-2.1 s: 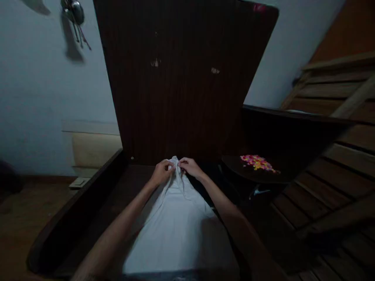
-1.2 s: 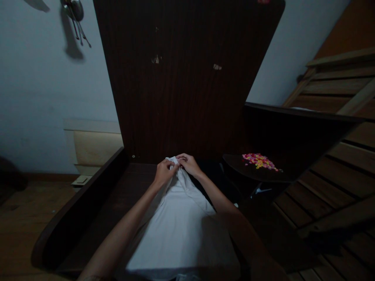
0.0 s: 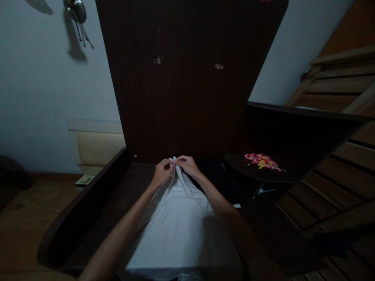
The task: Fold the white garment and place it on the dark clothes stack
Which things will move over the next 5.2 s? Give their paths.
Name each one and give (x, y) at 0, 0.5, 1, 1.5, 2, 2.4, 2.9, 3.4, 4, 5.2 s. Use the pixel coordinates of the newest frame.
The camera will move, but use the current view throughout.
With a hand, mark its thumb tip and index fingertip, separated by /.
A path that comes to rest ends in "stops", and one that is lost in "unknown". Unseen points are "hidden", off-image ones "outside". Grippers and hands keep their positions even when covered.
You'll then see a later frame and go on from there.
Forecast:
white garment: (179, 223) (178, 224) (178, 224) (179, 222) (181, 226) (181, 222) (159, 210) (144, 180) (158, 175) (174, 184)
left hand: (173, 166)/(175, 167) (174, 163)/(167, 159) (176, 165)/(169, 157) (175, 166)/(168, 166) (186, 184)/(180, 188) (174, 187)/(176, 187) (158, 168)/(159, 158) (153, 141)/(154, 139) (168, 157)/(178, 153) (180, 166)/(182, 163)
right hand: (173, 161)/(175, 162) (173, 161)/(174, 163) (177, 164)/(172, 155) (176, 157)/(173, 156) (176, 156)/(174, 155) (179, 155)/(178, 154) (187, 142)/(185, 141) (195, 138)/(195, 135) (208, 150)/(205, 145) (210, 171)/(211, 165)

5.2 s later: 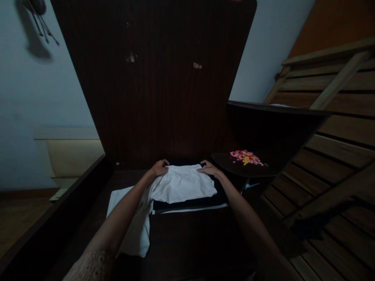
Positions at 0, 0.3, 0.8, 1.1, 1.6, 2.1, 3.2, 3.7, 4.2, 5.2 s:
left hand: (168, 169)/(169, 166) (169, 168)/(169, 165) (174, 178)/(177, 175) (168, 195)/(170, 185) (139, 214)/(140, 203) (139, 218)/(139, 213) (111, 216)/(118, 211) (109, 183)/(112, 178) (117, 188)/(120, 186) (109, 187)/(112, 183)
right hand: (198, 171)/(199, 165) (203, 175)/(204, 165) (193, 177)/(192, 169) (189, 189)/(189, 177) (200, 184)/(202, 178) (210, 187)/(211, 185) (187, 178)/(189, 170) unknown

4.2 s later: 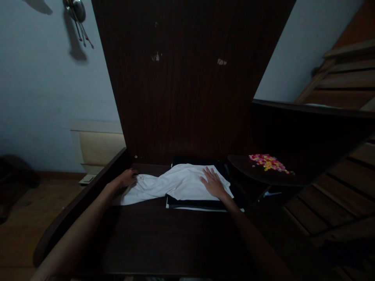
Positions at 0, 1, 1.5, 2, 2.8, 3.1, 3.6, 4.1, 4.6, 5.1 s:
left hand: (135, 179)/(137, 177) (128, 177)/(131, 173) (123, 177)/(126, 171) (116, 168)/(116, 167) (108, 165)/(107, 167) (114, 159)/(113, 164) (130, 155)/(130, 152) (147, 192)/(148, 185) (134, 195)/(143, 189) (131, 190)/(130, 186)
right hand: (200, 178)/(203, 170) (200, 177)/(202, 170) (185, 168)/(181, 164) (188, 165)/(186, 165) (189, 164)/(188, 165) (191, 164)/(189, 164) (188, 164)/(187, 164) (206, 169)/(201, 166) (206, 165)/(210, 167) (212, 167)/(217, 165)

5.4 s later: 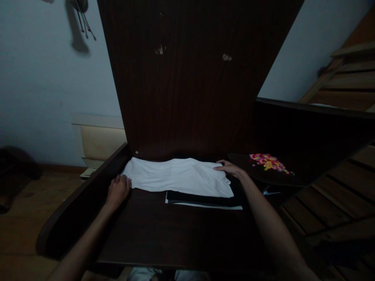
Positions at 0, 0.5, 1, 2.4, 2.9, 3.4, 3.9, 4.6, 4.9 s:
white garment: (175, 176) (175, 176) (176, 176) (176, 177) (176, 177) (178, 180) (183, 181) (177, 179) (175, 179)
right hand: (214, 168)/(215, 164) (219, 178)/(213, 162) (219, 183)/(217, 164) (187, 170)/(188, 162) (184, 170)/(184, 162) (138, 166)/(136, 164) (133, 160)/(131, 160) (140, 154)/(141, 151) (142, 154)/(140, 152)

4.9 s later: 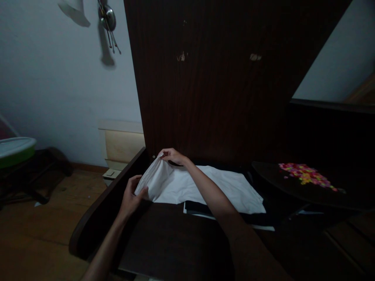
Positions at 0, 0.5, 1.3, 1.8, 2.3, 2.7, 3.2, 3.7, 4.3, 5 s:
left hand: (148, 187)/(142, 180) (150, 198)/(147, 192) (144, 188)/(142, 193) (139, 190)/(142, 191) (148, 190)/(142, 198) (138, 187)/(132, 180) (157, 185)/(155, 181) (175, 186)/(169, 174) (182, 196)/(183, 182) (176, 196)/(181, 183)
right hand: (161, 160)/(159, 157) (161, 159)/(160, 156) (164, 159)/(163, 156) (163, 158)/(162, 156) (161, 156)/(160, 156) (154, 155)/(152, 155) (168, 173)/(163, 170) (209, 184)/(210, 174) (213, 186)/(215, 175) (210, 204)/(205, 198)

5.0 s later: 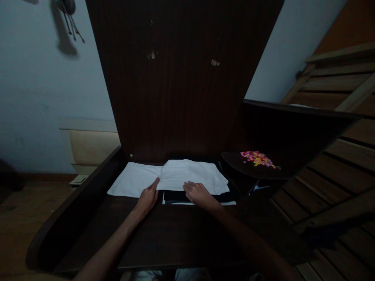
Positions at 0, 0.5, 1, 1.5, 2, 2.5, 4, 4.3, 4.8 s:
left hand: (156, 191)/(161, 178) (159, 189)/(161, 181) (170, 161)/(167, 165) (180, 167)/(180, 166) (191, 189)/(194, 177) (193, 175)/(196, 166) (191, 179)/(195, 180) (186, 189)/(191, 190) (185, 192)/(192, 193)
right hand: (187, 193)/(183, 189) (192, 194)/(183, 188) (190, 195)/(183, 189) (201, 183)/(195, 178) (204, 170)/(202, 165) (206, 165)/(203, 164) (204, 185)/(204, 185) (196, 200)/(199, 199) (201, 183)/(199, 181)

